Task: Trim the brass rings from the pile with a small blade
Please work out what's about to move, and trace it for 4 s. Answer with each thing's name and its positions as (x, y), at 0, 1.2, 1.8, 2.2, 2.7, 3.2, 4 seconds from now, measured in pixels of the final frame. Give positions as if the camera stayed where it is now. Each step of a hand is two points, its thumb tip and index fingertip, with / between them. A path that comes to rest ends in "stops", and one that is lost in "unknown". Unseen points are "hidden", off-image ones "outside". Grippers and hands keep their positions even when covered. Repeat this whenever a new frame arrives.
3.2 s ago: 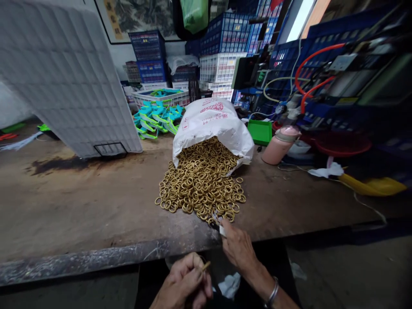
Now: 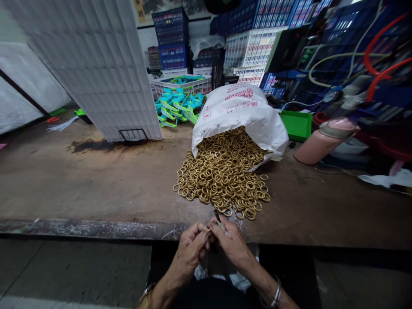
small blade with white handle: (221, 224) (227, 217) (226, 220) (232, 223) (223, 221) (220, 221) (213, 228)
brass ring: (209, 231) (205, 238) (196, 253) hidden hidden hidden hidden
brass ring: hidden hidden hidden (219, 222) (209, 227) (208, 226) (206, 226)
left hand: (210, 230)/(208, 240) (205, 232)/(212, 247) (202, 229)/(202, 237) (209, 221)/(210, 215) (208, 223)/(206, 231) (208, 224)/(207, 237) (204, 223)/(203, 231)
right hand: (211, 222)/(210, 231) (232, 220)/(228, 218) (236, 223)/(227, 219) (221, 220)/(222, 228) (211, 222)/(214, 230) (209, 220)/(212, 227) (218, 234)/(210, 233)

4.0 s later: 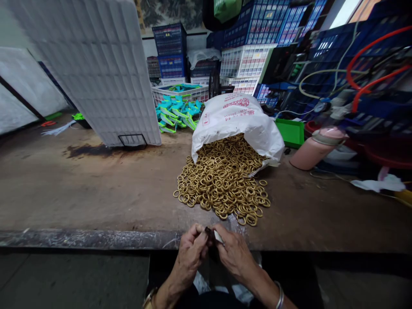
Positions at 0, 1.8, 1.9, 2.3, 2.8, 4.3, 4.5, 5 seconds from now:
small blade with white handle: (216, 235) (236, 205) (235, 205) (230, 203) (224, 200) (231, 206) (222, 216) (214, 220)
brass ring: hidden hidden (217, 210) (215, 203) (211, 201) (201, 222) (191, 224) (185, 239)
left hand: (207, 230)/(206, 239) (211, 205)/(211, 205) (213, 203)/(214, 204) (211, 200)/(213, 206) (210, 200)/(211, 209) (200, 221)/(206, 234) (191, 217)/(193, 220) (189, 223)/(189, 230)
right hand: (221, 242)/(212, 241) (222, 204)/(221, 206) unknown

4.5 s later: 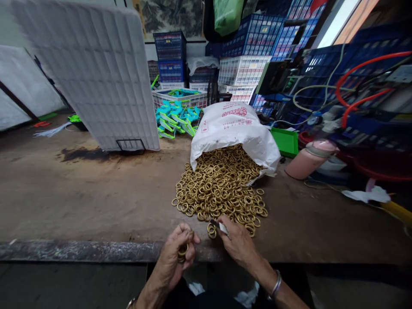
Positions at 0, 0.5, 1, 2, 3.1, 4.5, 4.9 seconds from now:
small blade with white handle: (221, 226) (213, 230) (219, 230) (216, 226) (211, 229) (212, 232) (212, 227)
brass ring: (191, 236) (185, 252) hidden hidden hidden hidden hidden
brass ring: hidden hidden (207, 226) (205, 223) (203, 227) (199, 230) (199, 235)
left hand: (190, 229)/(193, 232) (188, 235)/(188, 241) (204, 225)/(206, 234) (204, 227)/(205, 233) (206, 224)/(202, 230) (195, 228)/(196, 232) (202, 230)/(201, 236)
right hand: (223, 229)/(217, 226) (216, 233)/(213, 230) (210, 228)/(210, 228) (207, 221)/(207, 227) (215, 233)/(209, 234) (201, 227)/(202, 237) (202, 224)/(204, 233)

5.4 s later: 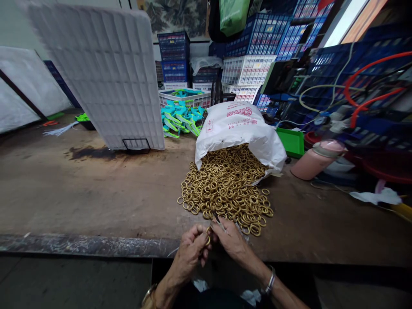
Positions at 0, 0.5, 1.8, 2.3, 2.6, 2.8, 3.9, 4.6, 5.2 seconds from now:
small blade with white handle: (221, 225) (212, 236) (224, 229) (224, 231) (226, 233) (244, 232) (232, 237) (221, 243) (218, 224)
brass ring: hidden hidden hidden hidden hidden hidden (222, 243) (217, 242) (215, 249)
right hand: (213, 222)/(214, 233) (222, 240)/(213, 238) (231, 233)/(225, 225) (234, 233)/(226, 231) (236, 235)/(227, 229) (236, 229)/(234, 233) (223, 235)/(224, 242) (228, 250)/(219, 245) (226, 229)/(220, 219)

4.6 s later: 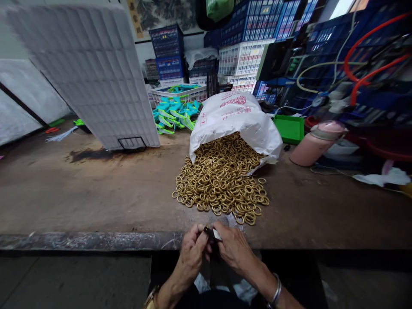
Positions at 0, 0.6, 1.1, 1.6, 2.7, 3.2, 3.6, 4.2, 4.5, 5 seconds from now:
small blade with white handle: (215, 233) (212, 216) (227, 213) hidden (211, 231) (218, 218) (216, 217) (221, 217) (216, 221) (217, 227)
brass ring: (207, 233) (204, 239) (200, 237) hidden hidden (191, 261) (189, 252) hidden hidden hidden
brass ring: hidden hidden hidden (208, 220) (203, 231) (199, 236) (188, 248) hidden hidden hidden
left hand: (209, 231)/(209, 239) (204, 233)/(206, 236) (203, 222)/(204, 222) (209, 220)/(209, 231) (203, 225)/(204, 233) (198, 233)/(203, 245) (193, 226)/(196, 233) (201, 221)/(202, 229) (203, 223)/(203, 234) (199, 226)/(202, 237)
right hand: (222, 240)/(213, 236) (220, 220)/(215, 210) (217, 210)/(217, 216) unknown

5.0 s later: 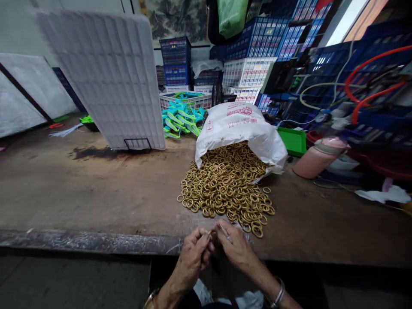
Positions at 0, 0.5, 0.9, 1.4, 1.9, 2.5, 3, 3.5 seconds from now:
small blade with white handle: (225, 233) (215, 238) (219, 214) (221, 211) (234, 215) (227, 216) (221, 219) (215, 230)
brass ring: (210, 234) (208, 237) (204, 241) (199, 249) hidden hidden hidden hidden
brass ring: hidden hidden hidden hidden (221, 219) (215, 223) (210, 225) (207, 228)
left hand: (208, 231)/(210, 243) (209, 234)/(208, 245) (204, 233)/(210, 246) (201, 231)/(201, 237) (215, 218)/(212, 215) (212, 219)/(212, 226) (211, 223)/(210, 235) (208, 224)/(206, 230)
right hand: (217, 230)/(217, 238) (223, 244)/(215, 241) (226, 219)/(219, 209) (226, 214)/(220, 212) (223, 216)/(225, 223) (217, 215)/(218, 225) (211, 220)/(213, 225) (221, 237)/(213, 236)

